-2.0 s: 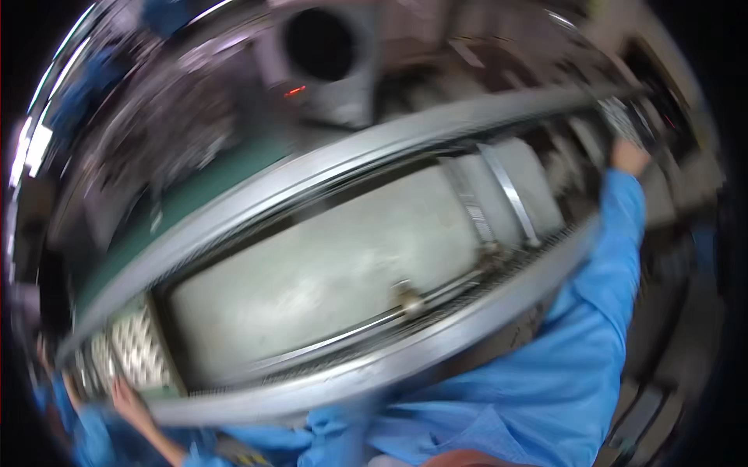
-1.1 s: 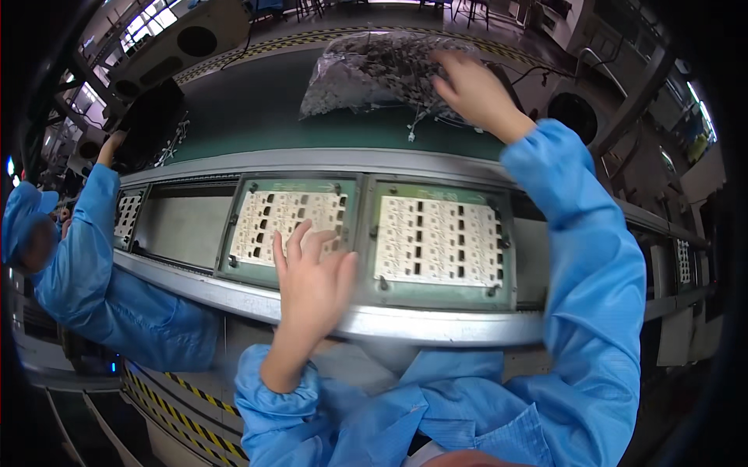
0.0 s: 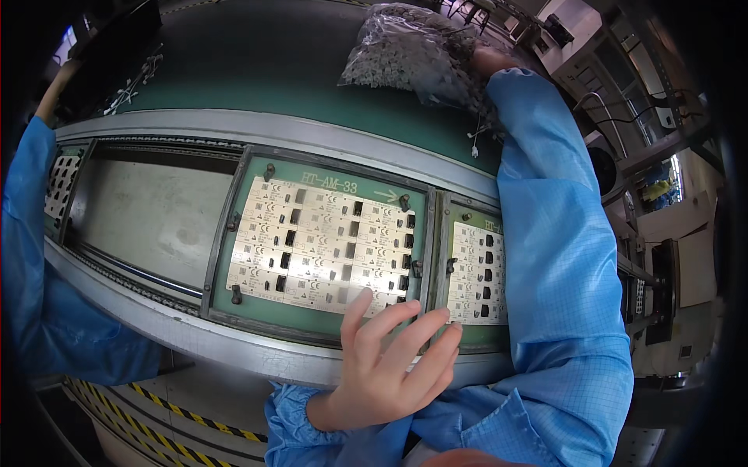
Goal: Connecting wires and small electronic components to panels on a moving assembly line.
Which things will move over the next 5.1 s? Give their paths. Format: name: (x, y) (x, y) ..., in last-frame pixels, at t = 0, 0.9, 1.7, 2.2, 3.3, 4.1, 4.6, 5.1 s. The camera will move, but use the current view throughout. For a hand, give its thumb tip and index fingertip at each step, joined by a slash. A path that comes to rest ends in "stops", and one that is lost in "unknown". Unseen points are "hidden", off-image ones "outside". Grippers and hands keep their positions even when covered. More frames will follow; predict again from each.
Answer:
handful of white connector wires: hidden hidden (487, 102) (493, 151) (529, 180) stops
short white connector wire: hidden hidden hidden hidden (459, 78) (461, 199) (474, 196) (469, 213)
short white connector wire: hidden hidden hidden hidden hidden (499, 106) (549, 234) (560, 222)
left hand: (435, 350)/(452, 332) (417, 337)/(427, 320) (408, 330)/(421, 312) (397, 318)/(416, 304) (420, 69)/(416, 60) (437, 232)/(448, 225) (435, 230)/(442, 227) (429, 231)/(435, 229)
right hand: (477, 56)/(479, 46) (505, 19)/(516, 17) (503, 104)/(493, 80) (497, 147)/(466, 114) (474, 153)/(466, 140) (497, 108)/(503, 100) (539, 232)/(544, 226) (549, 213)/(546, 205)

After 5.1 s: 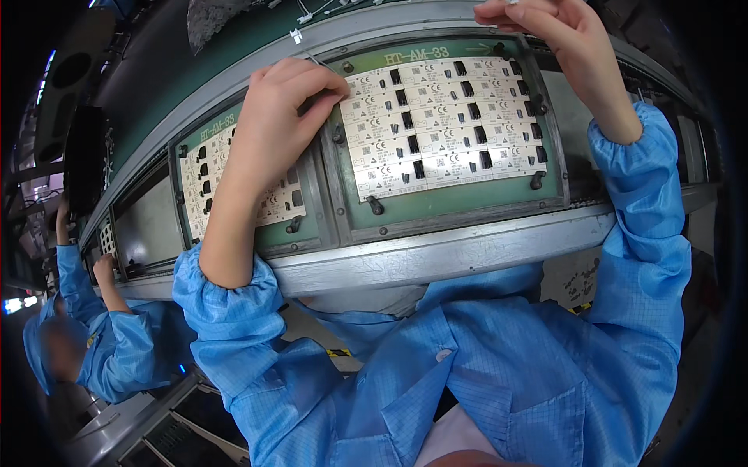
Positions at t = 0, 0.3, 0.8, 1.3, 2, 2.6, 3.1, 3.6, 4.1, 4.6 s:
short white connector wire: (510, 4) (509, 2) outside (447, 10) (412, 37) (409, 42) (404, 44) (414, 38) stops
short white connector wire: hidden hidden hidden hidden outside outside (316, 41) (343, 56) (353, 58) (348, 65)
left hand: (334, 97)/(340, 91) (342, 95)/(353, 79) (347, 114)/(353, 105) (312, 22)/(311, 12) (311, 3)/(298, 4) (300, 3)/outside (347, 82)/(345, 75) (354, 116)/(356, 109) (348, 113)/(346, 106) (341, 117)/(340, 111)
right hand: (498, 2)/outside (591, 37)/(573, 17) (514, 20)/(495, 6) (463, 41)/(448, 37) (423, 72)/(423, 70) (433, 74)/(429, 72) (444, 81)/(433, 80) outside outside outside

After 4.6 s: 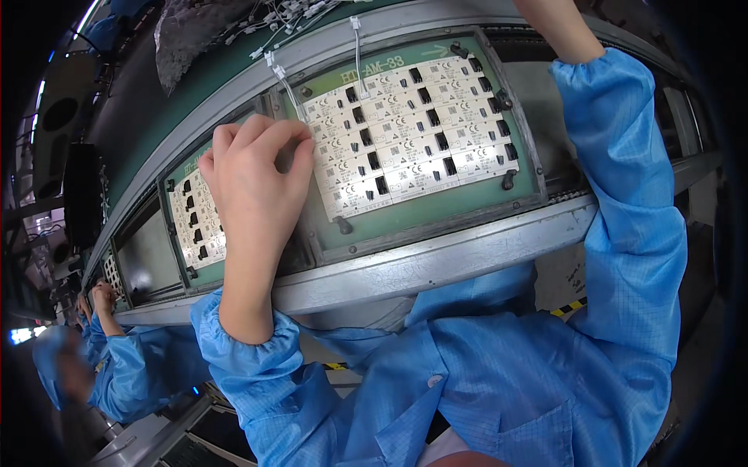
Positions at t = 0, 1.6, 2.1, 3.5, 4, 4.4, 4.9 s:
short white connector wire: hidden outside (403, 33) outside (402, 38) (392, 41) (392, 41)
short white connector wire: hidden hidden hidden (324, 106) (326, 109) (240, 75) (220, 88)
left hand: (302, 145)/(300, 139) (290, 152)/(293, 149) (263, 49)/(269, 39) (302, 143)/(302, 131) (303, 141)/(301, 131) (208, 133)/(204, 116) (192, 144)/(190, 129)
right hand: outside (459, 10)/outside (442, 60)/(431, 48) outside (432, 55)/(432, 47) (439, 76)/(437, 69) (441, 76)/(436, 69)

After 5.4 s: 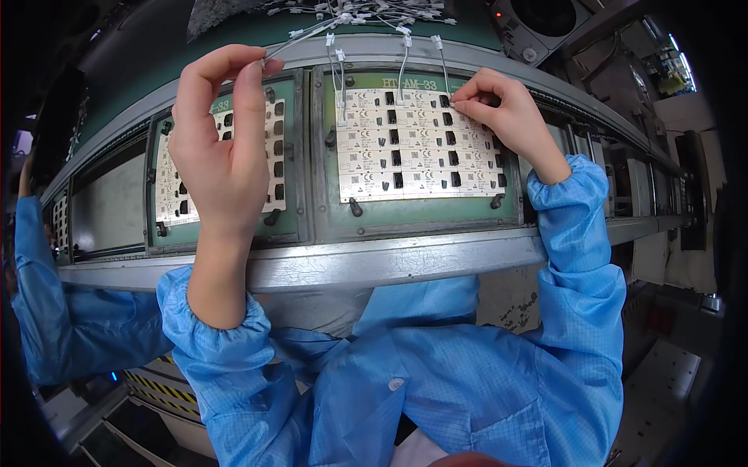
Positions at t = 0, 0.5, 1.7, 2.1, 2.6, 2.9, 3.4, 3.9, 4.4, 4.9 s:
short white connector wire: (302, 39) (306, 42) (274, 67) (330, 103) (332, 109) (336, 102) (320, 104) (317, 94) (313, 85) (309, 75)
short white connector wire: hidden hidden hidden (358, 27) (396, 39) (423, 49) (466, 71) (502, 60) (453, 90) (442, 79)
left hand: (254, 70)/(259, 52) (259, 72)/(267, 56) (268, 131)/(269, 117) (317, 156)/(317, 148) (331, 151)/(329, 143) (326, 145)/(326, 140) (318, 143)/(316, 138) (318, 97)/(311, 92) (357, 25)/(352, 19) outside
right hand: (458, 105)/(455, 100) (460, 104)/(459, 100) (493, 138)/(497, 142) (386, 31)/(370, 23) (317, 40)/(307, 36) outside (485, 19)/(469, 10) (517, 64)/(513, 57) (457, 129)/(451, 121) (449, 110)/(449, 103)

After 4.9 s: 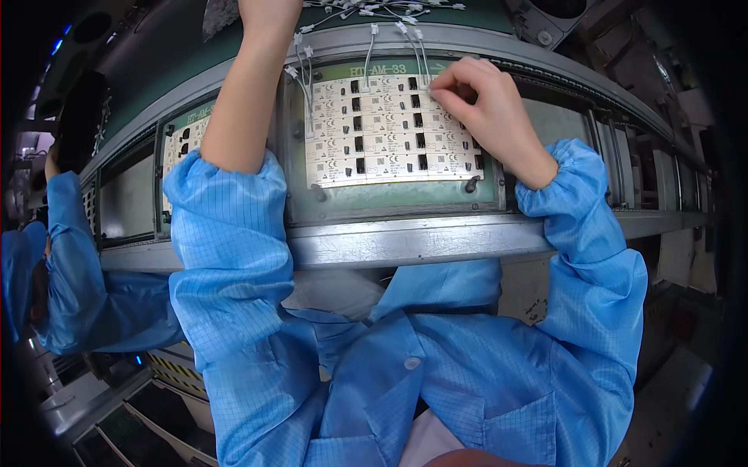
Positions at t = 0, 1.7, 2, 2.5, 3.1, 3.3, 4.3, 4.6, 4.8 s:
short white connector wire: hidden (365, 59) (371, 65) (376, 62) stops
short white connector wire: hidden hidden hidden (456, 6) (530, 43) (520, 54) (493, 54) (450, 75) (432, 81)
left hand: outside (357, 106)/(359, 102) (352, 106)/(351, 102) (350, 110)/(354, 104) (367, 121)/(354, 114) (326, 27)/(322, 25) outside (380, 151)/(396, 139) (377, 155)/(391, 147)
right hand: (439, 91)/(440, 83) outside outside outside (538, 50)/(533, 46) (509, 62)/(514, 64) (496, 66)/(491, 57) (442, 112)/(442, 101) (449, 110)/(447, 101)

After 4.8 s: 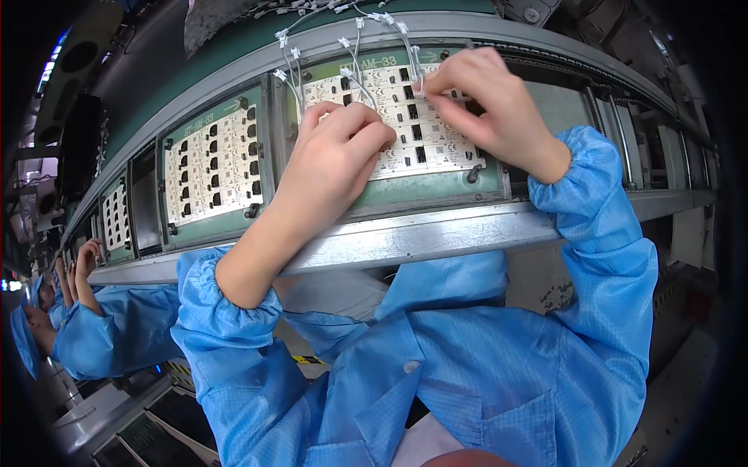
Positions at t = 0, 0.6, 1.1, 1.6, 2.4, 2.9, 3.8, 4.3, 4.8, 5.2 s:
short white connector wire: (420, 70) (416, 79) (447, 62) stops
short white connector wire: (365, 90) (355, 68) hidden hidden (371, 63) (378, 64) (373, 57) (374, 59) (387, 67) (394, 72)
short white connector wire: hidden hidden hidden hidden (456, 36) (470, 32) (459, 31) (467, 36) (475, 41) (484, 40)
left hand: (375, 148)/(388, 138) (360, 104)/(372, 88) (406, 109)/(411, 107) (380, 101)/(390, 88) (367, 111)/(390, 93) (372, 115)/(395, 93) (377, 102)/(400, 82) (374, 102)/(398, 79) (391, 129)/(410, 91) (375, 66)/(390, 39)
right hand: (441, 98)/(438, 89) (437, 115)/(441, 108) (476, 102)/(476, 95) (472, 76)/(467, 67) (498, 58)/(487, 46) (511, 57)/(498, 44) (508, 46)/(496, 34) (508, 43)/(494, 25) (518, 63)/(503, 46) (503, 79)/(497, 63)

